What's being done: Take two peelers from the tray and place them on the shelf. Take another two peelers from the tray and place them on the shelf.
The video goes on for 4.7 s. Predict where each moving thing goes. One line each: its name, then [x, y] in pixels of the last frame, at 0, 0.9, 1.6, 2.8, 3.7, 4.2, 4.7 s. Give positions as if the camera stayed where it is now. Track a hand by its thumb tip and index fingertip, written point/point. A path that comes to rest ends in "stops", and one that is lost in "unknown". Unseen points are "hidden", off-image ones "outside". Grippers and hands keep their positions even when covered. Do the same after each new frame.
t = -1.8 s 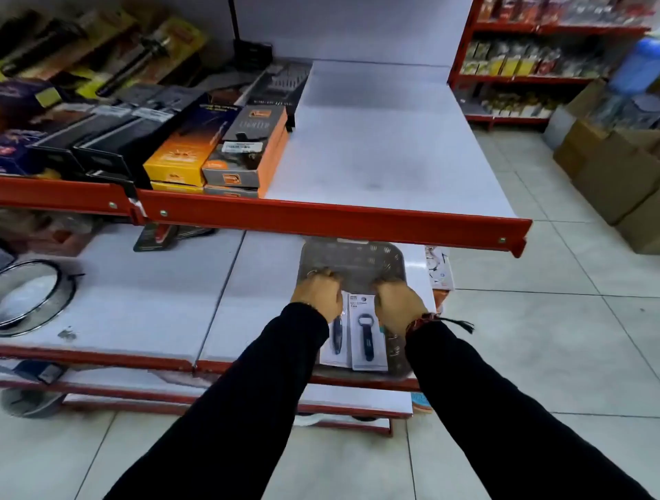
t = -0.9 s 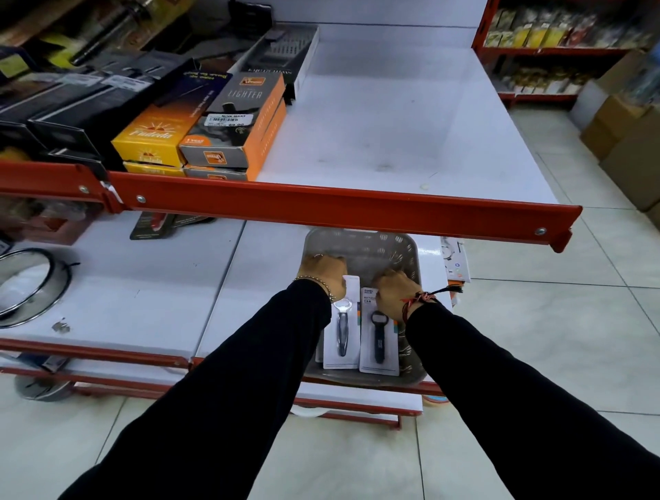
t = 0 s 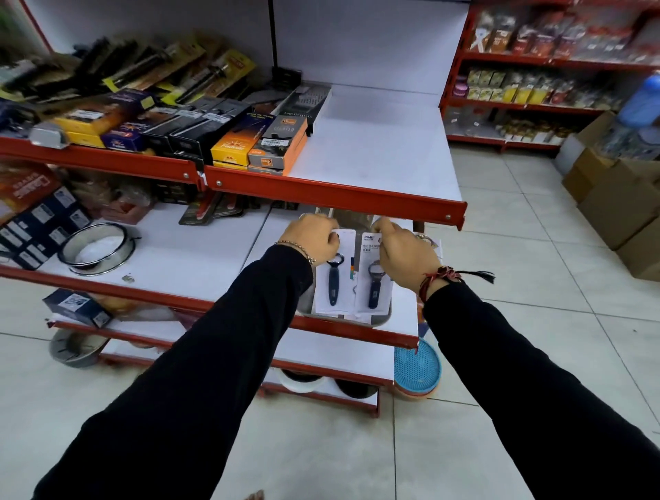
black peeler on white card: [334, 274] [333, 150] [331, 176] [331, 171] [331, 171] [331, 171] hidden
dark grey peeler on white card: [374, 278] [378, 153] [365, 180] [365, 175] [365, 175] [365, 175] hidden
white peeler on white card: hidden [325, 275] [325, 275] [329, 295] [328, 290] [337, 267] [373, 172]
white peeler on white card: hidden [355, 282] [355, 282] [358, 303] [362, 297] [371, 274] [433, 182]
left hand: [331, 232]/[332, 232] [332, 103]/[328, 107] [333, 136]/[336, 140] [332, 272]/[336, 258] [330, 262]/[337, 258] [332, 234]/[345, 224] [368, 107]/[385, 99]
right hand: [388, 245]/[377, 230] [388, 111]/[378, 109] [372, 138]/[365, 138] [359, 284]/[364, 271] [366, 265]/[367, 266] [382, 245]/[377, 237] [460, 128]/[450, 119]

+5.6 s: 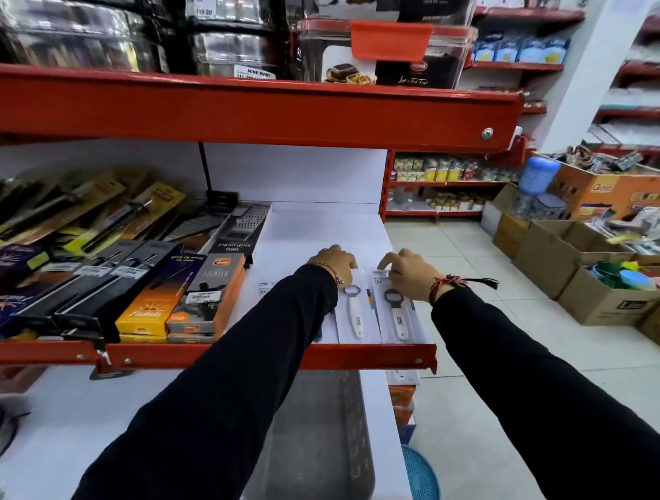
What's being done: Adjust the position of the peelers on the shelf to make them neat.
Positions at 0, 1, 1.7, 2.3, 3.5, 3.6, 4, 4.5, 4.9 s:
white peeler on white card: [355, 307] [343, 315] [343, 315] [355, 313] [346, 313] stops
white peeler on white card: [397, 308] hidden hidden [391, 326] [388, 317] [389, 317] [388, 317] [389, 316] [378, 318]
left hand: [344, 276]/[352, 269] [280, 333]/[275, 292] [269, 334]/[274, 293] [317, 307]/[306, 273] [360, 334]/[351, 295] [360, 334]/[350, 295] [359, 336]/[351, 296] [348, 325]/[337, 284] [307, 323]/[297, 298]
right hand: [396, 272]/[382, 268] [312, 336]/[313, 298] [303, 339]/[307, 303] [351, 310]/[353, 283] [380, 332]/[378, 300] [380, 330]/[378, 299] [381, 332]/[378, 299] [377, 327]/[374, 297] [362, 335]/[355, 304]

